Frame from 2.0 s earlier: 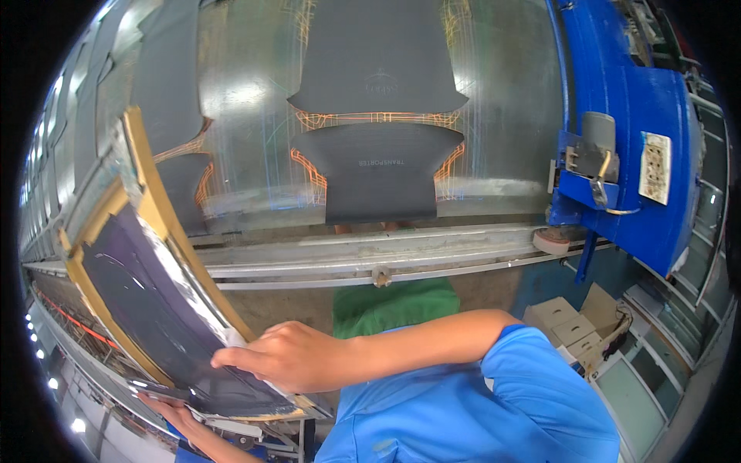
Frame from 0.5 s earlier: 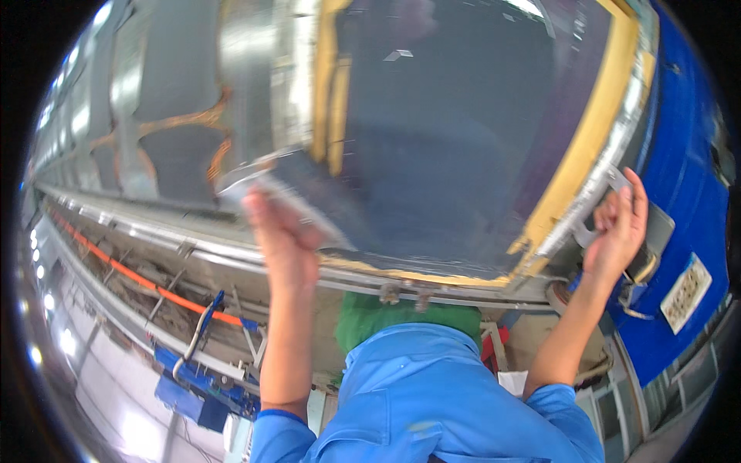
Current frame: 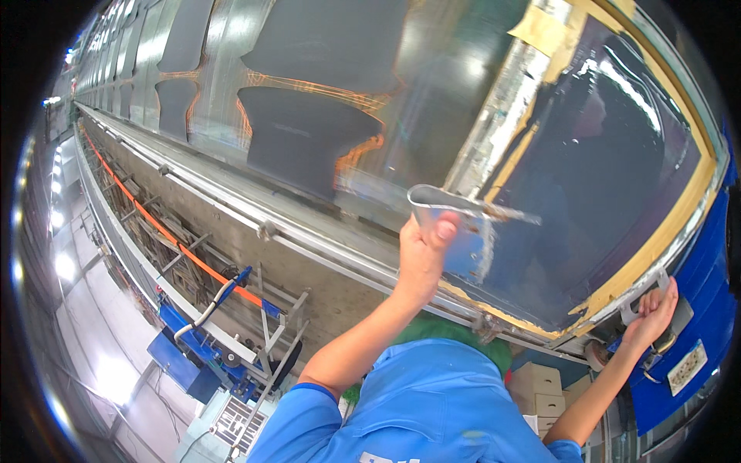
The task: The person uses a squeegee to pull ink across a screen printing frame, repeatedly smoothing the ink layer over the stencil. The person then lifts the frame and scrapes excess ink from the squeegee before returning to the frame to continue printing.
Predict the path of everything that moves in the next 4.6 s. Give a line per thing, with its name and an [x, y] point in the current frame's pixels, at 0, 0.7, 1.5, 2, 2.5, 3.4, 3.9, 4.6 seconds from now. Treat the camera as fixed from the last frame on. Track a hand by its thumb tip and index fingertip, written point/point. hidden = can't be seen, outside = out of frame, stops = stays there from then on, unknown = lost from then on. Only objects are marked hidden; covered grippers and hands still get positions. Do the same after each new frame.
screen printing frame with yellow tape: [591, 179] [421, 79] [315, 126] [243, 55] [279, 46] [294, 59] [268, 66] [328, 74]
metal squeegee: [465, 231] [368, 191] [262, 136] [245, 140] [233, 149] [227, 144] [222, 137] [239, 142]
left hand: [445, 223]/[451, 204] [327, 187]/[377, 190] [231, 120]/[270, 112] [222, 146]/[252, 114] [223, 154]/[238, 156] [221, 154]/[238, 154] [216, 140]/[225, 115] [241, 169]/[234, 170]
right hand: [674, 286]/[668, 276] [665, 274]/[659, 270] [589, 147]/[591, 135] [555, 142]/[548, 149] [575, 152]/[562, 167] [597, 164]/[588, 176] [562, 141]/[565, 140] [484, 78]/[487, 73]

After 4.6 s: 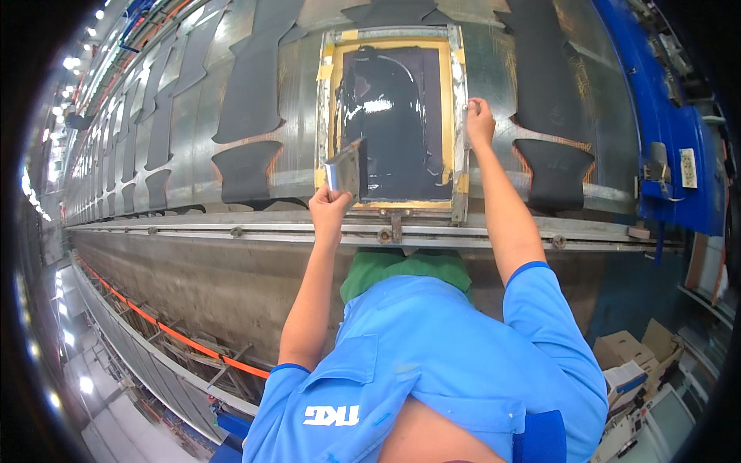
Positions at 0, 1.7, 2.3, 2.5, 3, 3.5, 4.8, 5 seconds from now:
metal squeegee: [346, 170] [394, 49] [389, 194] [389, 119] [396, 104] [392, 134] [399, 198] [402, 200]
left hand: [348, 192]/[343, 193] [376, 52]/[383, 46] [374, 196]/[387, 186] [372, 121]/[383, 115] [377, 104]/[389, 98] [372, 133]/[385, 127] [390, 206]/[398, 194] [393, 211]/[402, 195]
right hand: [472, 101]/[471, 99] [471, 113]/[470, 112] [471, 107]/[469, 108] [472, 110]/[471, 110] [472, 110]/[471, 110] [473, 109]/[472, 107] [414, 67]/[415, 64] [351, 58]/[354, 58]

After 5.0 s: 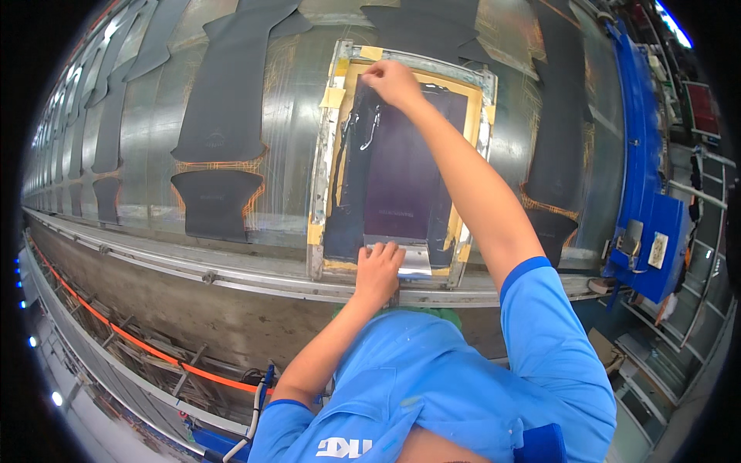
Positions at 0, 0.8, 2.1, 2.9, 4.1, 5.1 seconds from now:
metal squeegee: [399, 258] [397, 263] [390, 268] [370, 266] [389, 267] [392, 265]
small wooden stick: hidden hidden [447, 130] [566, 196] [452, 123] [478, 123]
left hand: [389, 268]/[401, 254] [383, 271]/[396, 252] [380, 281]/[392, 261] [360, 276]/[374, 260] [379, 280]/[393, 257] [383, 275]/[392, 257]
right hand: [364, 78]/[366, 76] [350, 95]/[355, 94] [455, 134]/[455, 130] [565, 200]/[567, 197] [462, 123]/[462, 122] [483, 123]/[483, 119]

